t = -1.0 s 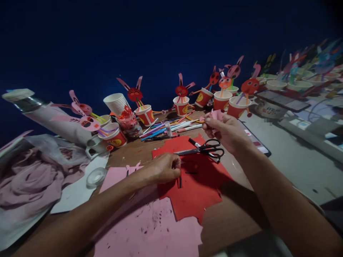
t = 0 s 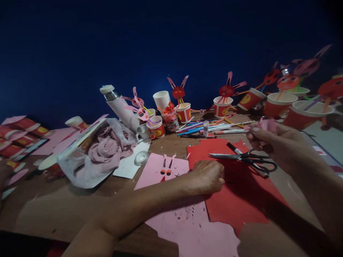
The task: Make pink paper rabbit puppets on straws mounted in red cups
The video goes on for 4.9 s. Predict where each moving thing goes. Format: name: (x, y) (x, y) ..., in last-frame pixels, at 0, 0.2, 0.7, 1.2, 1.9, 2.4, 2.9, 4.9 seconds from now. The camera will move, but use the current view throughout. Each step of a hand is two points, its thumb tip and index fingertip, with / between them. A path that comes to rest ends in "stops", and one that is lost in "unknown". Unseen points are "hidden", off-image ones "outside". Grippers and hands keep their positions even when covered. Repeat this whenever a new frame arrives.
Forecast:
red paper ear with black stripe: hidden hidden hidden (183, 146) (189, 151) (184, 157) (173, 167) (184, 188)
red paper ear with black stripe: (229, 181) (229, 182) (231, 184) hidden hidden (196, 151) hidden hidden
pink paper scraps: (267, 127) (266, 128) (263, 129) (239, 149) (215, 170) (216, 167) hidden (219, 170)
left hand: (219, 182)/(221, 184) (220, 182)/(222, 186) (217, 183)/(220, 187) (183, 141)/(181, 142) (189, 146)/(192, 144) (185, 152)/(190, 151) (173, 163)/(172, 162) (168, 165)/(162, 174)

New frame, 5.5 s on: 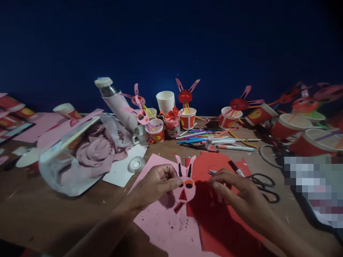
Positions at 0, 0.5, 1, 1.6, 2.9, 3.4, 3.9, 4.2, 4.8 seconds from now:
pink paper rabbit face: (185, 189) (196, 199) (196, 197) (196, 192) (185, 188) (190, 196) (183, 187) (179, 183) (167, 166)
pink paper ear: (191, 167) (205, 174) (206, 174) (207, 173) (203, 156) stops
pink paper ear: (180, 166) (193, 174) (194, 174) (195, 174) (185, 165) (193, 171) (207, 154) stops
left hand: (183, 180)/(174, 183) (198, 188)/(189, 191) (195, 188)/(188, 189) (190, 187)/(189, 192) (184, 179)/(180, 180) (188, 186)/(185, 188) (181, 178)/(179, 180) (177, 173)/(173, 174) (165, 162)/(162, 160)
right hand: (213, 183)/(210, 190) (200, 180)/(205, 189) (199, 178)/(205, 188) (201, 176)/(206, 186) (207, 162)/(206, 168) (191, 175)/(195, 184) (205, 157)/(208, 163) (211, 155)/(208, 156) (205, 195)/(199, 196)

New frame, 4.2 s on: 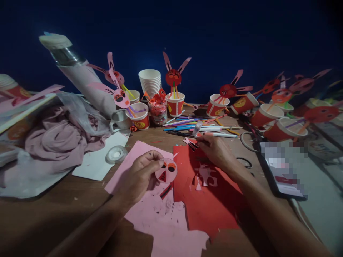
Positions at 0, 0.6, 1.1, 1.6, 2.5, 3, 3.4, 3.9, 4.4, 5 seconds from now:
pink paper rabbit face: (166, 171) (153, 154) (159, 160) (163, 166) (175, 195) (170, 181) (173, 178) stops
red paper ear with black stripe: hidden hidden hidden hidden (193, 179) (182, 162) (189, 160) (193, 159) (191, 161) (188, 160)
left hand: (165, 161)/(160, 162) (151, 150)/(147, 148) (154, 153)/(151, 152) (162, 158)/(158, 156) (185, 181)/(180, 179) (175, 166)/(172, 167) unknown
right hand: (199, 142)/(196, 143) (192, 180)/(186, 182) (192, 180)/(190, 183) (194, 169)/(192, 169) (186, 173)/(190, 179) (182, 170)/(179, 165) (186, 162)/(186, 166) (190, 161)/(190, 162) (188, 164)/(187, 163) (185, 163)/(187, 164)

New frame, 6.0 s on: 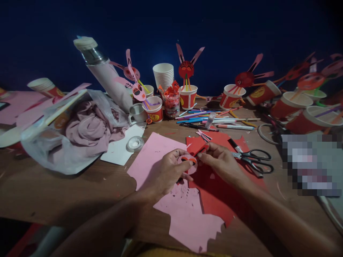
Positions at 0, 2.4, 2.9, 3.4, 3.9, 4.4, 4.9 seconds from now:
right hand: (197, 154)/(200, 156) (196, 156)/(199, 163) (195, 158)/(198, 163) (196, 158)/(199, 165) (195, 159)/(197, 165) (197, 162)/(198, 166) (199, 157)/(202, 161)

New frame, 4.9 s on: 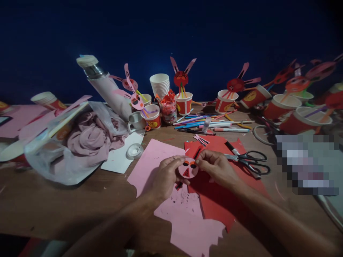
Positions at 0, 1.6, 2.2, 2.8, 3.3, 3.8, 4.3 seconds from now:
pink paper rabbit face: (188, 168) (165, 145) (166, 147) (179, 160) (190, 172) stops
red paper ear with black stripe: (178, 186) (177, 185) (185, 162) (194, 139) (192, 151) (190, 155) (190, 155)
red paper ear with black stripe: (197, 153) (167, 127) (168, 129) (187, 144) (201, 158) stops
right hand: (197, 161)/(199, 165) (184, 177)/(181, 182) (185, 173)/(183, 176) (196, 136)/(198, 140) (192, 146)/(194, 151) (190, 151)/(193, 155) (190, 153)/(192, 155)

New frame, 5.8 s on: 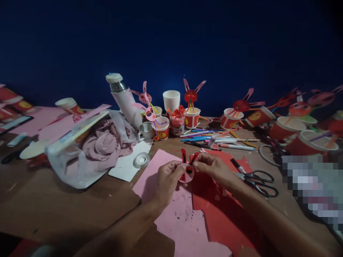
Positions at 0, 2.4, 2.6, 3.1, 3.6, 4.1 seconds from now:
pink paper rabbit face: (186, 173) (190, 181) stops
left hand: (186, 164)/(188, 168) (189, 167)/(188, 169) (190, 167)/(189, 169) stops
right hand: (193, 163)/(195, 167) (190, 169)/(191, 173) (190, 168)/(191, 172) (190, 169)/(189, 172) (190, 169)/(191, 172) (191, 168)/(194, 174)

